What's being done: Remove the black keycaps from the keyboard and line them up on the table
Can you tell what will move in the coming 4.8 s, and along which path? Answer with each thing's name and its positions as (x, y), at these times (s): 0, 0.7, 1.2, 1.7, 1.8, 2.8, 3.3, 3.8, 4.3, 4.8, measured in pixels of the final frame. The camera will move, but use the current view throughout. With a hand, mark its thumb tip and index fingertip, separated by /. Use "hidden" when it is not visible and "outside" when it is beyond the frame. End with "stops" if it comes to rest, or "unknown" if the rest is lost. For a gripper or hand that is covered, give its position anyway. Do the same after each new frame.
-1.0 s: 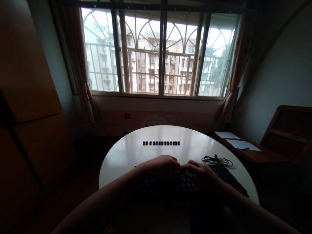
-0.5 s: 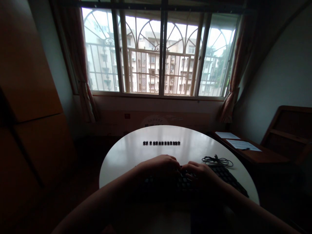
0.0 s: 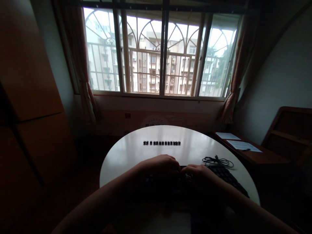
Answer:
small keycap puller: (188, 174) (187, 174) (188, 175) (188, 175) (188, 175) (188, 175) (188, 175) (188, 174) (196, 171) (197, 169)
left hand: (176, 174)/(181, 173) (175, 174)/(181, 173) (175, 174)/(181, 173) (175, 174)/(181, 174) (175, 174)/(181, 174) (175, 175)/(181, 173) (175, 173)/(181, 173) (175, 171)/(180, 171) (172, 169)/(176, 168) (173, 169)/(176, 169)
right hand: (187, 180)/(181, 176) (187, 180)/(181, 176) (188, 180)/(180, 176) (188, 180)/(181, 176) (188, 180)/(181, 176) (188, 180)/(181, 178) (187, 180)/(181, 176) (187, 179)/(182, 175) (191, 172)/(186, 167) (189, 172)/(186, 166)

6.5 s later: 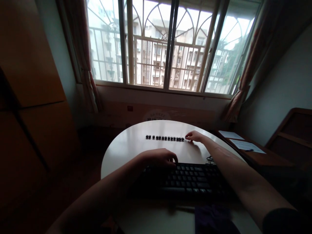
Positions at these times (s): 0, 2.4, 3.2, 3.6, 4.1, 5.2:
left hand: (174, 166)/(178, 165) (173, 166)/(177, 164) (173, 166)/(177, 164) (173, 167)/(177, 165) (184, 174)/(184, 169) (187, 171)/(186, 170)

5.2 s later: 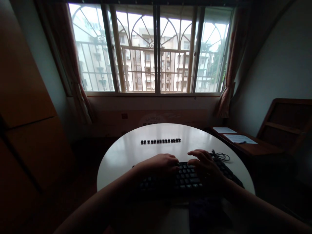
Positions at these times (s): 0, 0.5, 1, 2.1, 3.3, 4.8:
left hand: (179, 170)/(179, 169) (181, 176)/(185, 172) (181, 180)/(187, 177) (181, 177)/(186, 172) (177, 179)/(186, 171) (175, 178)/(186, 171)
right hand: (195, 166)/(189, 166) (188, 173)/(181, 170) (186, 175)/(183, 174) (190, 168)/(186, 165) (189, 171)/(184, 168) (189, 171)/(183, 168)

